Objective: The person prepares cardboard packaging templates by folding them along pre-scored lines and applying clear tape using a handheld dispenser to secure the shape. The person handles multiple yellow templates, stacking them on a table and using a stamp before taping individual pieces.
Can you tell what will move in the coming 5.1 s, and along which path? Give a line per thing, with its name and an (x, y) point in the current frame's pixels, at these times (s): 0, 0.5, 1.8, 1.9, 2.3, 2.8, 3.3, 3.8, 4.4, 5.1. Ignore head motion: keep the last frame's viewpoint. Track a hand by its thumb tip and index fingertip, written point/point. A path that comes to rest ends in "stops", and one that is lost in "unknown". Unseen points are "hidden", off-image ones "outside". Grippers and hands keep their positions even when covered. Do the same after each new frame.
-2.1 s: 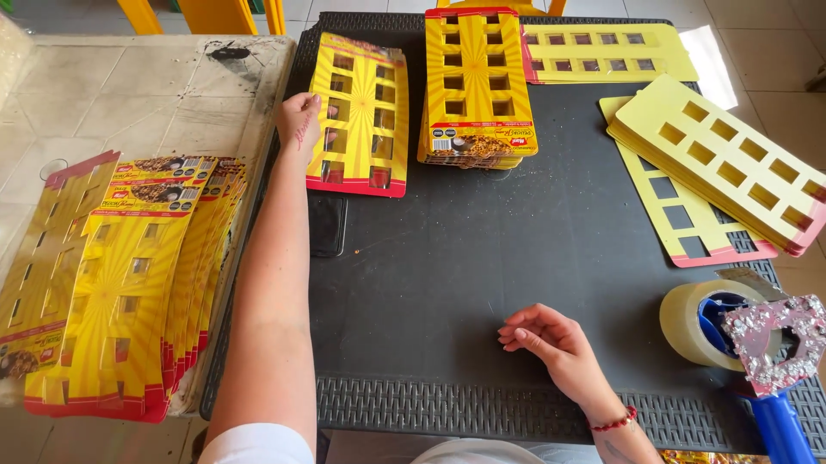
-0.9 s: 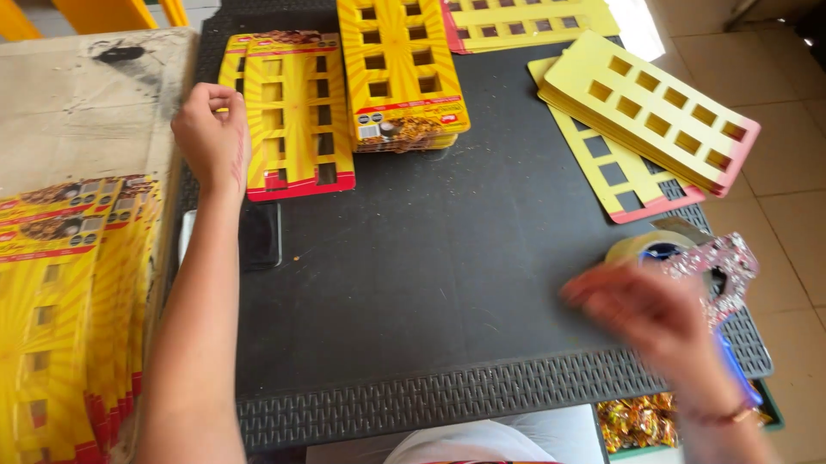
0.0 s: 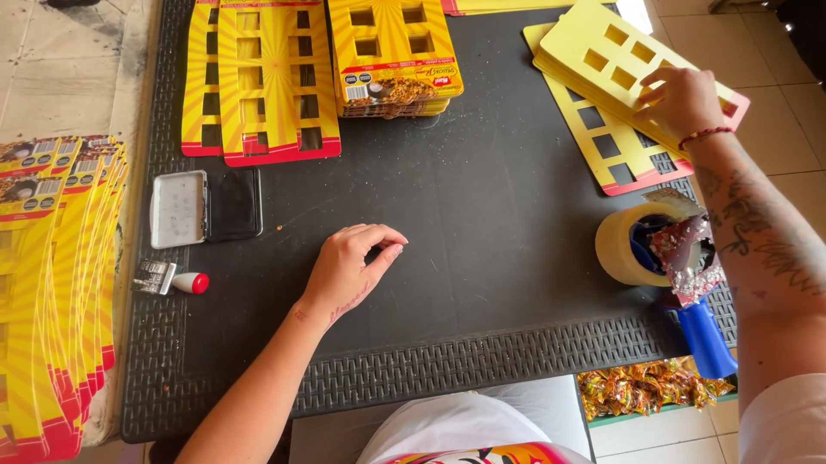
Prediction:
plain yellow template with red edge: (632, 70) (702, 52) (442, 245) (443, 246) (443, 243) (446, 241) (450, 245) (442, 252) (442, 252) (440, 270)
blue-handled tape dispenser: (669, 262) (669, 262) (669, 253) (668, 245) (672, 220) (658, 197) (653, 209) (653, 222) (622, 259) (631, 255)
left hand: (400, 247)/(402, 248) (394, 239)/(400, 239) (342, 228)/(327, 212) (341, 229)/(327, 212) (343, 229)/(328, 211) (346, 226)/(329, 208) (354, 230)/(337, 217) (378, 228)/(345, 217) (474, 237)/(479, 256) (385, 274)/(367, 218)
right hand: (632, 114)/(640, 88) (679, 77)/(706, 47) (665, 307)/(699, 318) (669, 305)/(699, 319) (625, 284)/(627, 264) (618, 271)/(619, 274) (621, 281)/(620, 283) (599, 292)/(604, 291) (576, 313)/(570, 289) (596, 310)/(586, 258)

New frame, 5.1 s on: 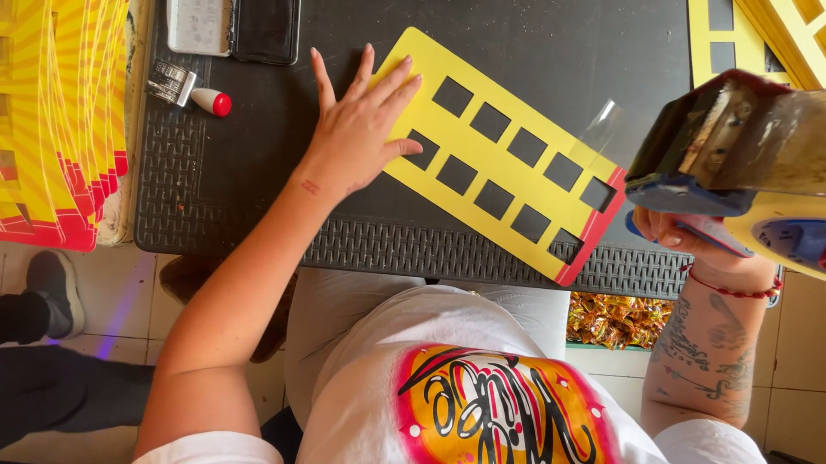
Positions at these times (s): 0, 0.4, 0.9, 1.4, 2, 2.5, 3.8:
plain yellow template with red edge: (488, 157) (468, 151) stops
blue-handled tape dispenser: (736, 180) (700, 178) (663, 167) (672, 161) (708, 203) (708, 200) (702, 212)
left hand: (426, 148)/(420, 75) (501, 80)/(509, 124) (526, 74)/(502, 106) (421, 13)/(411, 20) (435, 43)/(420, 48) (449, 59)/(436, 64) (429, 60)/(443, 55)
right hand: (663, 234)/(677, 174) (614, 222)/(616, 225) (581, 198)/(602, 205) (591, 213)/(606, 174) (668, 261)/(676, 173) (682, 263)/(679, 204) (697, 277)/(702, 233)

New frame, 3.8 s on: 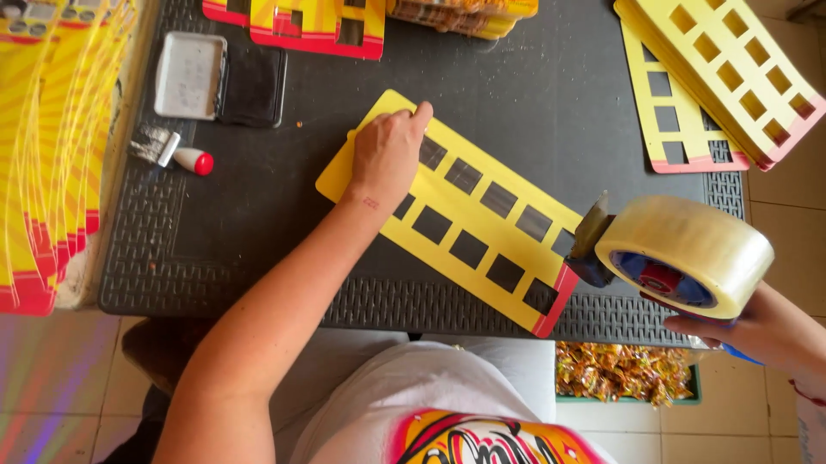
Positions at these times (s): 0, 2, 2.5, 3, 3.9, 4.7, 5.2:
blue-handled tape dispenser: (665, 262) (664, 265) hidden hidden (702, 248) stops
left hand: (403, 130)/(415, 126) (386, 154)/(396, 151) (369, 197)/(380, 197) (388, 145)/(404, 149) (407, 126)/(401, 124) (410, 125)/(402, 128) (366, 115)/(357, 104)
right hand: (669, 325)/(669, 281) (747, 292)/(784, 287) unknown

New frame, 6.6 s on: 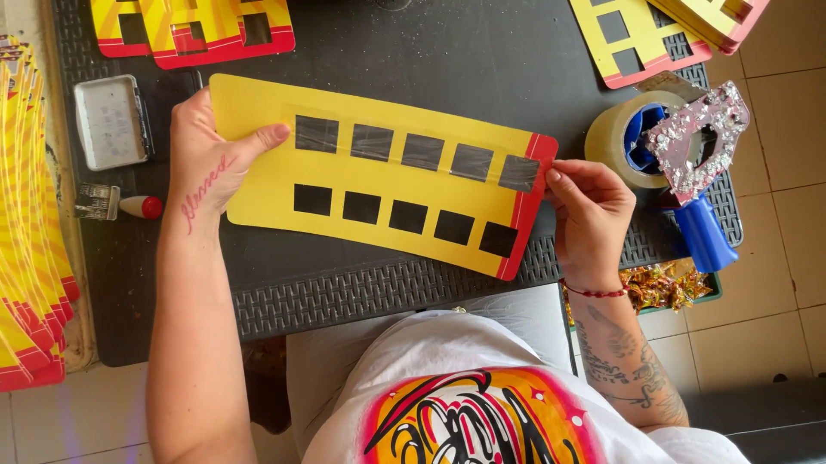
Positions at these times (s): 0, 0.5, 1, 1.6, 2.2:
plain yellow template with red edge: (382, 178) (386, 174) (409, 157) stops
blue-handled tape dispenser: (662, 148) (662, 148) (661, 152) (733, 159) (669, 186)
left hand: (295, 125)/(259, 118) (286, 127)/(253, 123) (345, 107)/(297, 56) (418, 129)/(438, 118) (471, 156)/(476, 184)
right hand: (551, 172)/(556, 164) (562, 147)/(557, 148) (668, 223)/(706, 213) (622, 232)/(620, 190) (578, 254)/(588, 258)

